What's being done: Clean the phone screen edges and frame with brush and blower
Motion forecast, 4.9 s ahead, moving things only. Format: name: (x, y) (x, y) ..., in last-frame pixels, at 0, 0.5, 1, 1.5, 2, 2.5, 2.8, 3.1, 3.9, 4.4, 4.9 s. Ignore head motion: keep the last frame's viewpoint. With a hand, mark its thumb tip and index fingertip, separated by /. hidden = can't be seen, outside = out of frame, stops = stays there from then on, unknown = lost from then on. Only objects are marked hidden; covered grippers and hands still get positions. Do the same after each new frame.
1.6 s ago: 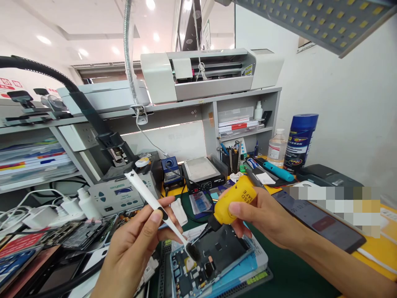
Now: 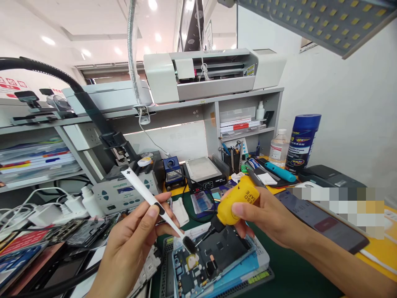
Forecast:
white toothbrush with black bristles: (155, 204) (158, 207) (162, 208) (156, 204) (160, 206) (162, 206) (161, 205) (168, 223) (208, 197) (220, 201) (228, 214)
yellow squeeze bottle with black nozzle: (237, 201) (236, 201) (238, 197) (275, 169) (253, 172) (249, 172) stops
smartphone with back cover removed: (213, 258) (213, 258) (213, 258) (213, 258) (213, 258) (213, 258) (213, 258) (213, 258) (211, 260) (208, 253) (205, 245)
left hand: (157, 204)/(169, 194) (161, 206)/(172, 196) (163, 208)/(174, 198) (159, 200)/(167, 195) (163, 201)/(171, 196) (164, 204)/(170, 196) (166, 202)/(170, 194) (173, 209)/(174, 224) (193, 285)/(193, 253) unknown
right hand: (230, 207)/(226, 214) (230, 206)/(226, 214) (233, 201)/(227, 206) (265, 163)/(262, 163) (247, 163)/(248, 161) (243, 166)/(244, 165) (249, 156)/(250, 154) (226, 186)/(214, 176) (210, 201)/(205, 200) (228, 199)/(253, 210) (235, 212)/(247, 220)

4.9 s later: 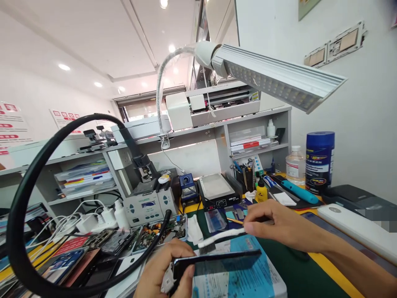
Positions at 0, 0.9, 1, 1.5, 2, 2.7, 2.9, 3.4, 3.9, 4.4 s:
white toothbrush with black bristles: (236, 233) (232, 216) (230, 221) (226, 226) (229, 208) (228, 220) (231, 225) (226, 222) (222, 237) (220, 235)
smartphone with back cover removed: (216, 262) (213, 248) (214, 246) (210, 250) (200, 249) (199, 248) (199, 248) (192, 249) (187, 251) (188, 249)
left hand: (186, 257)/(189, 257) (200, 223)/(193, 220) (203, 221)/(195, 215) (203, 211)/(204, 213) (190, 198)/(199, 204) (190, 200)/(199, 207) (190, 200)/(198, 207) (184, 202)/(193, 208) (180, 200)/(188, 209) (181, 201)/(190, 209)
right hand: (242, 230)/(255, 240) (234, 258)/(234, 244) (233, 258)/(239, 250) (229, 239)/(229, 260) (231, 207)/(243, 220) (233, 219)/(243, 228) (235, 220)/(246, 229) (233, 224)/(244, 233) (226, 230)/(238, 239) (226, 233)/(234, 240)

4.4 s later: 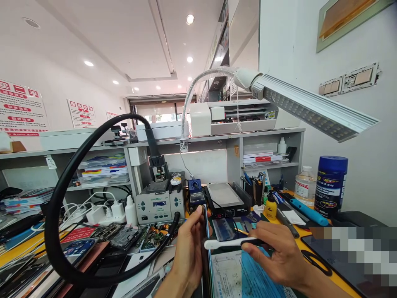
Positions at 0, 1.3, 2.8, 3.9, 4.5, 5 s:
white toothbrush with black bristles: (239, 243) (242, 232) (243, 234) (245, 234) (245, 243) (246, 254)
left hand: (203, 205)/(212, 214) (203, 207)/(206, 209) (208, 211)/(213, 213) (207, 209)/(212, 212) stops
right hand: (246, 242)/(252, 249) (246, 235)/(258, 251) (245, 233)/(258, 250) (247, 233)/(260, 249) (248, 242)/(263, 258) (251, 252)/(262, 260)

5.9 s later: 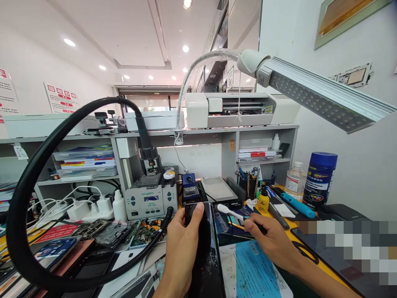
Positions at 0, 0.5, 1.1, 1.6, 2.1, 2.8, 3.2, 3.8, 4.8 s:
white toothbrush with black bristles: (244, 220) (241, 210) (243, 221) (245, 216) (237, 207) (236, 230) (235, 230) (238, 231) (241, 224)
smartphone with back cover removed: (205, 250) (211, 246) (218, 242) (216, 242) (207, 235) (214, 236) (212, 236) (217, 240) (216, 241)
left hand: (203, 200)/(202, 203) (202, 200)/(200, 203) (211, 206)/(207, 203) (219, 211)/(218, 216) (209, 209)/(220, 223) (213, 210)/(227, 225) (213, 212)/(232, 229) (220, 221)/(239, 234) (218, 219)/(229, 247)
right hand: (244, 219)/(250, 235) (239, 226)/(240, 239) (232, 253)/(238, 257) (249, 222)/(238, 246) (241, 209)/(235, 227) (237, 230)/(246, 255) (236, 234)/(247, 254) (241, 233)/(248, 251) (243, 228)/(259, 246)

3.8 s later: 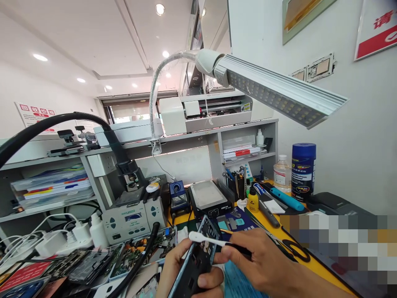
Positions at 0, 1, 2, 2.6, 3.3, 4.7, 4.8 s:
white toothbrush with black bristles: (222, 243) (225, 234) (222, 244) (220, 259) (222, 249) (226, 250) (235, 241)
smartphone with back cover removed: (197, 260) (196, 261) (197, 261) (195, 262) (195, 260) (190, 255) (190, 255)
left hand: (201, 235)/(221, 248) (199, 234)/(210, 266) (199, 236)/(213, 262) (198, 234)/(217, 254) (195, 224)/(208, 246) (191, 232)/(193, 226) (190, 235)/(193, 225)
right hand: (223, 246)/(234, 264) (226, 239)/(244, 257) (224, 248)/(241, 269) (224, 258)/(243, 276) (224, 249)/(242, 270) (229, 247)/(243, 281) (233, 239)/(243, 277)

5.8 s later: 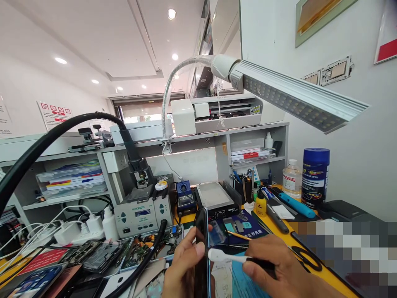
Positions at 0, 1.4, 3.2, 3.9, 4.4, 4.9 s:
white toothbrush with black bristles: (243, 260) (242, 261) (237, 238) (235, 241) stops
right hand: (245, 263)/(261, 280) (244, 262)/(260, 277) (237, 240)/(259, 261) (234, 242)/(258, 263) stops

